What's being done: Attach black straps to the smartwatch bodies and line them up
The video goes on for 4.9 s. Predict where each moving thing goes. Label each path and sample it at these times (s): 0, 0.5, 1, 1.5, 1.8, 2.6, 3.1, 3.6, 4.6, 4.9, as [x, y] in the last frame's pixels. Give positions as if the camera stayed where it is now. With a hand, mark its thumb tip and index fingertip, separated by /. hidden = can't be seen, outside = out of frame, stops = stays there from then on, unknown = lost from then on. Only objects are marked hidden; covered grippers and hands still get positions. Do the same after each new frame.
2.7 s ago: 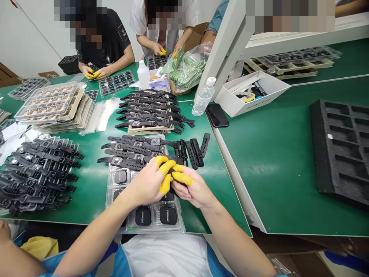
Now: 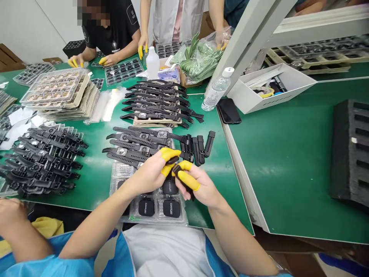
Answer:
black smartwatch body: [172, 161] [173, 163] [174, 166] [174, 166] [174, 165] [170, 163] [136, 141] [177, 165] [174, 173] [143, 174]
black strap pair: [183, 178] [184, 178] [185, 180] [185, 180] [187, 180] [188, 178] [157, 171] [177, 186] [185, 176] [164, 180]
left hand: [171, 164]/[183, 154] [169, 167]/[183, 158] [171, 169]/[184, 161] [170, 168]/[183, 160] [169, 168]/[184, 159] [172, 169]/[179, 157] [146, 141]/[143, 139] [170, 169]/[187, 157] [162, 178]/[172, 164] [132, 171]/[139, 173]
right hand: [180, 171]/[176, 175] [180, 166]/[177, 172] [179, 170]/[176, 176] [179, 169]/[178, 176] [180, 168]/[178, 174] [181, 167]/[177, 172] [179, 172]/[180, 173] [178, 169]/[178, 174] [180, 187]/[176, 181] [173, 187]/[169, 187]

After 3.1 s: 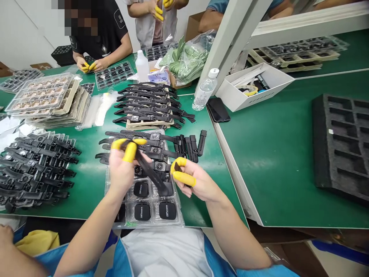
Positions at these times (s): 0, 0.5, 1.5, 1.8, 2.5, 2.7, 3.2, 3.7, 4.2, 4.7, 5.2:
black smartwatch body: [127, 145] [169, 167] [166, 175] [136, 178] [115, 177] [116, 174] stops
black smartwatch body: [165, 189] [165, 189] [165, 189] [165, 189] [165, 189] [165, 189] [165, 189] [131, 180] [97, 171] [175, 157] [171, 160]
black strap pair: [151, 174] [171, 188] [179, 177] [158, 182] [142, 174] [142, 174] hidden hidden hidden hidden hidden
black strap pair: [202, 142] [202, 142] [202, 142] [202, 142] [203, 139] [202, 140] [200, 142] [208, 145] [199, 157] [179, 175] [179, 174]
left hand: [137, 145]/[134, 143] [163, 171]/[178, 158] [154, 182]/[163, 167] [124, 177]/[132, 177] [102, 175]/[107, 178] [110, 171]/[107, 172] [148, 189]/[146, 188] [164, 198]/[162, 199] [103, 170]/[104, 169] [169, 163]/[181, 153] [165, 164]/[179, 155]
right hand: [171, 174]/[173, 175] [170, 171]/[171, 176] [172, 189]/[169, 183] [167, 189]/[163, 189] [198, 146]/[201, 140] [195, 146]/[198, 143] [200, 146]/[204, 145] [203, 142]/[205, 144] [197, 147]/[197, 151] [176, 168]/[173, 172] [174, 166]/[173, 172]

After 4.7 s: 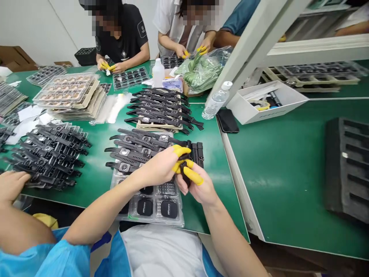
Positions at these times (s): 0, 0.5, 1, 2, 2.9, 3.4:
black smartwatch body: [183, 157] [178, 160] [177, 163] [173, 163] [179, 162] [180, 166]
black strap pair: [186, 174] [186, 173] [186, 171] [189, 183] [185, 174] [184, 173]
left hand: [176, 163]/[189, 154] [173, 163]/[187, 156] [173, 168]/[180, 158] [176, 164]/[176, 160] [170, 165]/[188, 156] [178, 169]/[191, 161]

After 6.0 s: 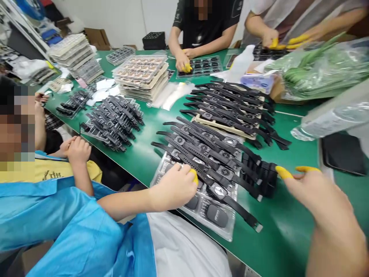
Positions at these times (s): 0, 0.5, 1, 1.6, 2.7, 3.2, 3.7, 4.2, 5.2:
black smartwatch body: hidden [201, 182] [262, 147] [271, 162] [265, 166] [262, 165] [266, 158] [255, 153] [269, 170]
black strap pair: hidden hidden [276, 173] [276, 183] [275, 186] [274, 180] [281, 194] [252, 180] [272, 181]
left hand: [192, 187]/[186, 188] [196, 185]/[192, 186] [258, 153]/[268, 146] [252, 164]/[279, 162] [252, 169]/[269, 165] [249, 171]/[259, 165] [272, 162]/[268, 157] [253, 152]/[265, 146] [256, 177]/[269, 165]

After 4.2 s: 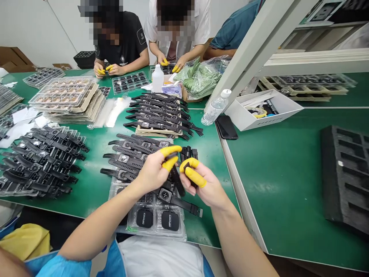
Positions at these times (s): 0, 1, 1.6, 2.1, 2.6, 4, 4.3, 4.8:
black smartwatch body: [171, 158] [184, 169] [182, 170] [158, 164] [134, 201] [143, 195] stops
black smartwatch body: hidden hidden hidden [119, 205] hidden [122, 196] [123, 193] [157, 150]
black strap pair: [178, 181] [191, 174] [188, 172] [180, 176] [152, 207] [163, 205] stops
black strap pair: hidden hidden hidden hidden [193, 169] [209, 142] [191, 151] [171, 165]
left hand: [172, 157]/[178, 149] [182, 175]/[187, 161] [184, 175]/[188, 160] [147, 167]/[157, 159] [122, 194]/[127, 194] [120, 198]/[118, 197] [117, 197]/[126, 188] [154, 156]/[169, 141]
right hand: [185, 167]/[183, 173] [184, 168]/[185, 175] [189, 169]/[191, 182] unknown

